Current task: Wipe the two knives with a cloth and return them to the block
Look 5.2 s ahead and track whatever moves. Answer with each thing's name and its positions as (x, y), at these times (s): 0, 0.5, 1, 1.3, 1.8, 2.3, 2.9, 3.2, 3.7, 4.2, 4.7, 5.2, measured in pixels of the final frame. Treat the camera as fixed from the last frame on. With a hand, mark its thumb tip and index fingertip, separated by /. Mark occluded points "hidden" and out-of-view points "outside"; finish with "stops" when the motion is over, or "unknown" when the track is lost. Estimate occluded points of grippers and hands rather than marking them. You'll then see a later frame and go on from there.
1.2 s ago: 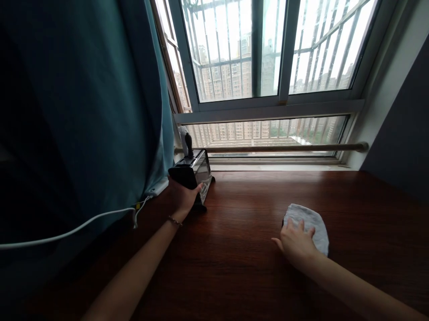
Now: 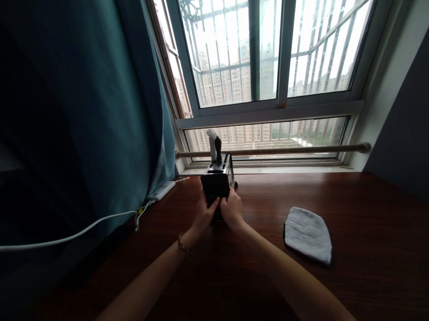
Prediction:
white and black cleaning cloth: (308, 235) (308, 235) (308, 235) (309, 227) (292, 230) (293, 230) (293, 229) (293, 229) (293, 234) (314, 207) (301, 218) (311, 206)
black knife block: (218, 184) (239, 181) (241, 182) (244, 184) stops
black-handled honing steel: (218, 148) (241, 145) (243, 145) (243, 145) (242, 143) (240, 138) (238, 113) (239, 91) (271, 163) (297, 222) (292, 241) (285, 233)
left hand: (218, 197)/(209, 184) (241, 193)/(231, 179) (241, 193)/(235, 180) (230, 187)/(227, 178) (245, 143)/(237, 147) (247, 132)/(239, 134) (242, 89)/(236, 98) (231, 52)/(227, 69) (252, 148)/(249, 154) (283, 233)/(281, 230) (292, 264)/(296, 262) (284, 249)/(281, 248)
right hand: (226, 198)/(224, 190) (247, 194)/(246, 186) (251, 197)/(249, 182) (298, 228)/(296, 216) (287, 245)/(280, 230) (287, 244)/(279, 229) (286, 243)/(279, 229) (287, 243)/(279, 229) (296, 226)/(291, 231) (313, 214)/(313, 211) (296, 229)/(294, 222) (307, 208)/(307, 207)

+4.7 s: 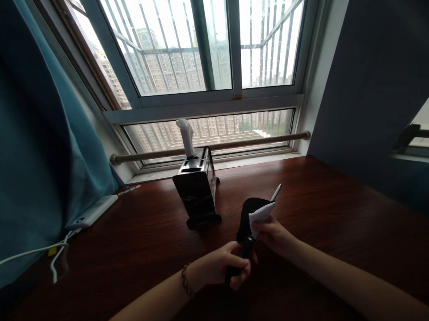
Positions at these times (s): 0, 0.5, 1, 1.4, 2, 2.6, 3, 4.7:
white and black cleaning cloth: (255, 216) (265, 200) (279, 190) (294, 181) (253, 217) (247, 229) (250, 230) (286, 188)
black-handled honing steel: (250, 240) (246, 231) (250, 232) (249, 232) (236, 221) (243, 242) (278, 205) (250, 233)
left hand: (250, 267)/(255, 261) (244, 250)/(242, 248) (249, 256)/(247, 252) (243, 257)/(240, 252) (238, 242)/(236, 243) (243, 258)/(247, 258) (246, 262)/(248, 260) (246, 244)/(242, 255)
right hand: (254, 225)/(252, 217) (264, 200)/(264, 198) (280, 185)/(283, 184) (291, 179)/(296, 177) (258, 221)/(257, 215) (249, 238)/(249, 230) (252, 239)/(250, 230) (283, 185)/(287, 182)

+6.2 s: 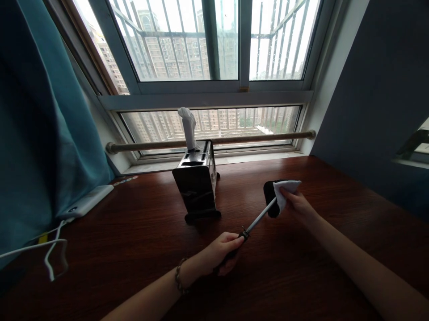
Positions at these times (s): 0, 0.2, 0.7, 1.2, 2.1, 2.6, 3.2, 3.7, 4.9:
white and black cleaning cloth: (280, 193) (281, 193) (285, 191) (286, 189) (257, 230) (258, 224) (274, 199) (285, 191) (257, 225)
black-handled honing steel: (249, 229) (248, 229) (251, 232) (250, 233) (244, 244) (249, 236) (248, 229) (250, 230) (246, 236)
left hand: (244, 239)/(240, 249) (242, 237)/(239, 247) (246, 243)/(241, 254) (245, 245)/(240, 254) (250, 248)/(248, 258) (250, 245)/(248, 256) (244, 237)/(241, 248) (245, 238)/(242, 249) (245, 242)/(246, 253)

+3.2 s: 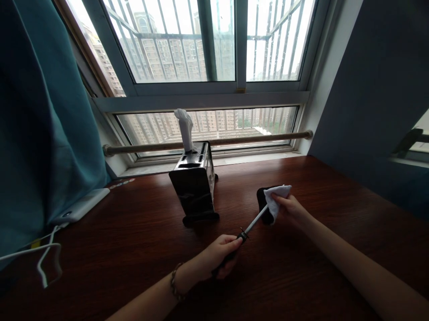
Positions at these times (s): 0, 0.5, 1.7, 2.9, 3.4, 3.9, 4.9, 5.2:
white and black cleaning cloth: (272, 200) (283, 192) (255, 227) hidden (288, 192) hidden hidden (283, 189)
black-handled honing steel: (247, 231) (248, 232) (244, 238) (239, 224) (239, 226) (244, 231) (247, 233) (249, 234)
left hand: (242, 240)/(239, 251) (244, 241)/(240, 252) (244, 245)/(244, 256) (223, 237)/(224, 240) (227, 240)/(227, 242) (237, 245)/(237, 255) (244, 245)/(242, 255) (245, 247)/(242, 257)
right hand: (272, 196)/(271, 192) (284, 184)/(283, 183) (254, 229)/(253, 220) unknown

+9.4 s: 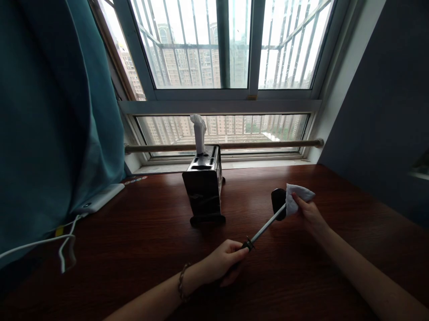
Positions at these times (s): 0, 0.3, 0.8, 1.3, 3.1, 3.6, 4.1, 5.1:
white and black cleaning cloth: (292, 199) (293, 198) (288, 200) (290, 200) (262, 246) (262, 243) (289, 202) (295, 199)
black-handled honing steel: (254, 239) (254, 238) (253, 237) (255, 239) (259, 245) (251, 251) (254, 240) (255, 241)
left hand: (249, 250)/(244, 261) (249, 251)/(244, 261) (248, 250)/(244, 260) (250, 251)/(245, 262) (249, 257)/(239, 272) (252, 257)/(246, 271) (250, 251)/(246, 262) (250, 253)/(245, 265)
right hand: (292, 194)/(293, 193) (295, 192)/(295, 194) (288, 196)/(289, 195) (293, 193)/(294, 194) (258, 256)/(256, 242) (260, 246)/(260, 234) (288, 200)/(288, 196) (296, 195)/(296, 192)

